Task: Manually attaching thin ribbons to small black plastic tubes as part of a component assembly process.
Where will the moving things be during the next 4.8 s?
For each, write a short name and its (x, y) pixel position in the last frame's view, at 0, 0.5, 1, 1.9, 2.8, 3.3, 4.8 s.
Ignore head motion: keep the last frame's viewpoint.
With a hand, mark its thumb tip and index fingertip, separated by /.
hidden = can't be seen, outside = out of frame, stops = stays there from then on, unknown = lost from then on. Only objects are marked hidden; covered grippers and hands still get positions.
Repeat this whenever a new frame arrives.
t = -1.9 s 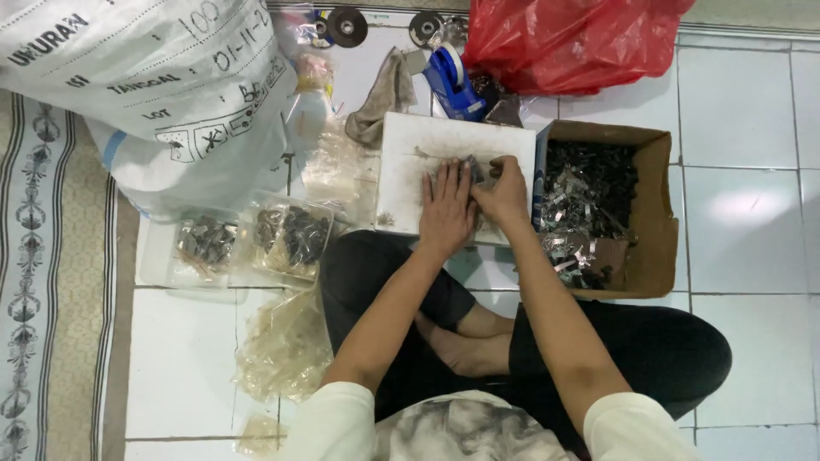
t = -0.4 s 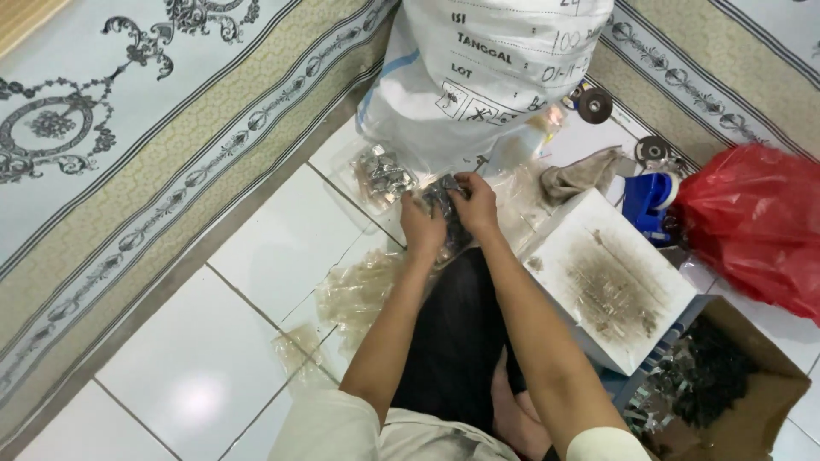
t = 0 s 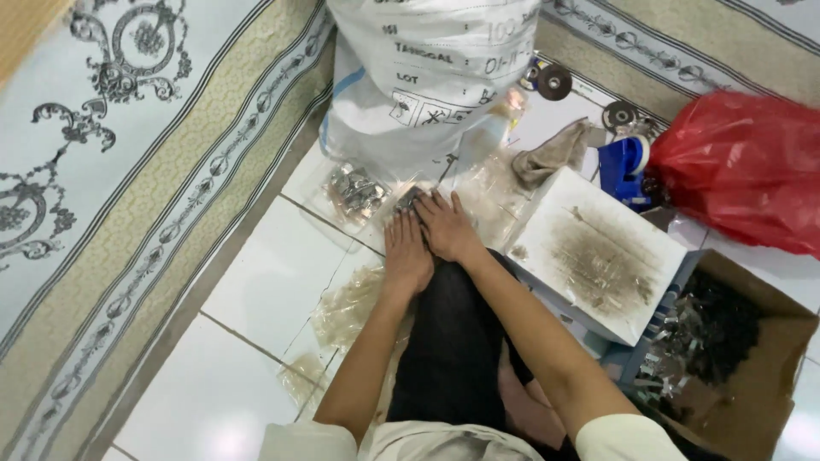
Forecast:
clear packet of black tubes: (411, 202) (415, 226) stops
small black plastic tube: hidden hidden hidden hidden hidden (723, 352) (677, 342)
left hand: (424, 248)/(413, 215) (515, 265)/(517, 229) (655, 377)/(668, 367) (724, 355)/(737, 347) (716, 343)/(715, 342) (726, 357)/(731, 350) (674, 344)/(686, 337)
right hand: (421, 226)/(413, 203) (536, 251)/(538, 233) (710, 398)/(711, 392) (738, 384)/(733, 378) (741, 383)/(740, 372) (722, 360)/(719, 354) (660, 353)/(651, 342)

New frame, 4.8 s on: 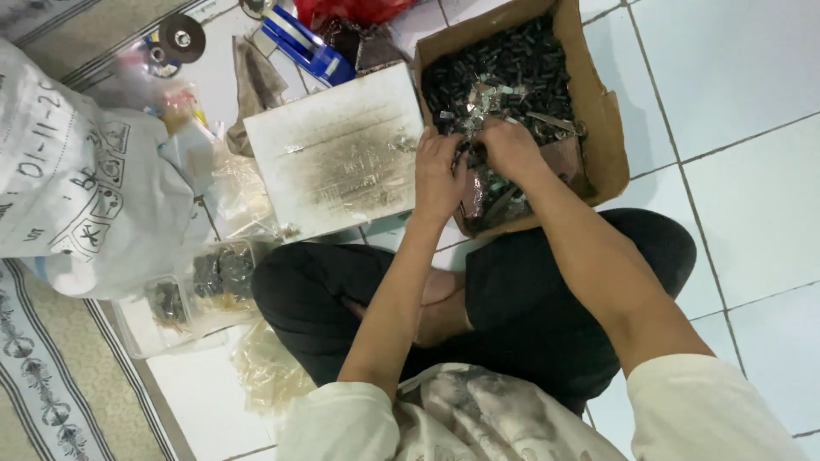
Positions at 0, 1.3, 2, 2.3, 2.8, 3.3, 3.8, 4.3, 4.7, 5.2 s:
small black plastic tube: (463, 149) (403, 230) (363, 287) (373, 239) (408, 134) (401, 121) (397, 113) stops
left hand: (464, 151)/(462, 138) (394, 241)/(389, 228) (355, 299)/(351, 290) (372, 247)/(367, 234) (386, 186)/(378, 164) (385, 191)/(382, 172) (382, 191)/(381, 174) (382, 194)/(381, 177) (387, 197)/(389, 180) (487, 148)/(485, 132)
right hand: (494, 147)/(483, 144) (409, 221)/(410, 220) (372, 283)/(369, 286) (376, 247)/(375, 234) (403, 138)/(398, 132) (399, 127)/(393, 122) (396, 120)/(387, 111) (396, 118)/(382, 100) (432, 104)/(420, 72) (543, 134)/(540, 119)

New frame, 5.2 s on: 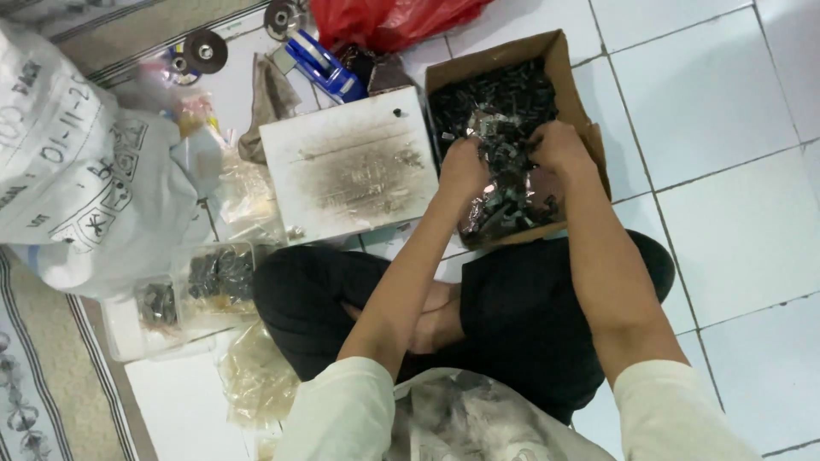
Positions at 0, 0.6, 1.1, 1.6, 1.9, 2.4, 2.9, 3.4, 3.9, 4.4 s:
small black plastic tube: hidden hidden (499, 145) (482, 157) (490, 147) (488, 150) (499, 145) (501, 146) (490, 135) (432, 194)
left hand: (481, 160)/(480, 146) (503, 148)/(507, 143) (501, 144)/(498, 143) (488, 161)/(484, 151) (504, 159)/(495, 148) (491, 160)/(488, 148) (492, 151)/(499, 141) (496, 151)/(503, 142) (485, 148)/(497, 137) (424, 204)/(426, 195)
right hand: (531, 153)/(529, 140) (529, 122)/(526, 117) (512, 142)/(507, 137) (509, 139)/(512, 133) (496, 145)/(498, 141) (492, 150)/(495, 145) (502, 144)/(505, 142) (501, 148)/(508, 149) (495, 138)/(498, 133) (437, 191)/(440, 191)

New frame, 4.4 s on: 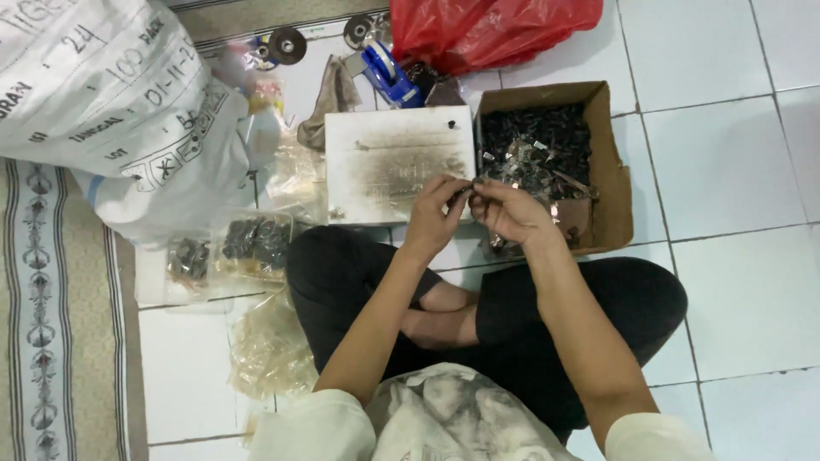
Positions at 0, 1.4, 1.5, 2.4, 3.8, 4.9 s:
small black plastic tube: (471, 187) (413, 241) (417, 240) (431, 124) (442, 129) (442, 129)
left hand: (467, 189)/(470, 182) (405, 248)/(402, 235) (410, 249)/(407, 236) (406, 170)/(402, 144) (433, 181)/(433, 162) (512, 146)/(513, 143)
right hand: (475, 187)/(478, 187) (413, 245)/(410, 239) (419, 244)/(414, 238) (425, 126)/(416, 115) (490, 146)/(488, 124) (543, 176)/(536, 168)

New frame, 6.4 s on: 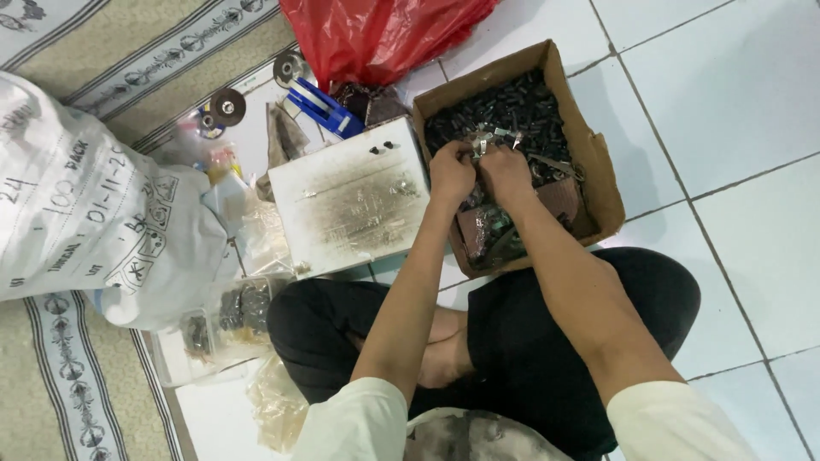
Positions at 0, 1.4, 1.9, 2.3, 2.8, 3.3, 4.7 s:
small black plastic tube: (469, 154) (452, 190) (466, 214) (465, 218) (413, 281) (391, 311) (348, 149)
left hand: (463, 152)/(470, 145) (452, 199)/(453, 191) (464, 220)/(467, 212) (458, 232)/(462, 218) (399, 287)/(400, 271) (382, 320)/(381, 312) (345, 190)/(330, 166)
right hand: (493, 165)/(491, 165) (460, 195)/(455, 186) (476, 220)/(473, 208) (476, 222)/(475, 211) (419, 282)/(422, 270) (393, 314)/(395, 303) (354, 153)/(333, 139)

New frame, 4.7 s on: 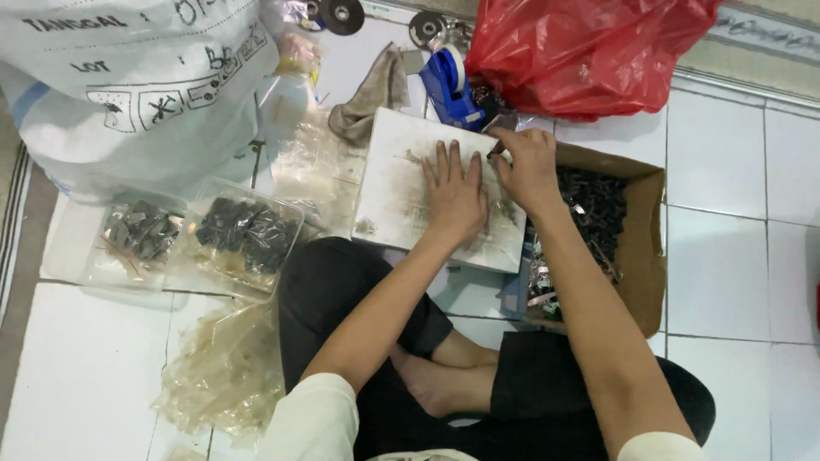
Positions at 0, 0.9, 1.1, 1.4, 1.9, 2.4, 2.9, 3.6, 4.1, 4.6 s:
small black plastic tube: hidden hidden hidden hidden hidden hidden (602, 240) (568, 248) stops
left hand: (482, 188)/(477, 157) (486, 185)/(481, 154) (493, 192)/(485, 162) (534, 251)/(543, 240) (556, 259)/(572, 249) (571, 267)/(584, 262) (604, 261)/(599, 239) (566, 256)/(573, 248) stops
right hand: (496, 158)/(491, 135) (543, 167)/(548, 143) (609, 220)/(616, 203) (567, 254)/(565, 244) (537, 220)/(537, 193) (528, 219)/(527, 201) (608, 235)/(600, 236) (565, 256)/(567, 248) (545, 240)/(544, 231) (567, 234)/(562, 230)

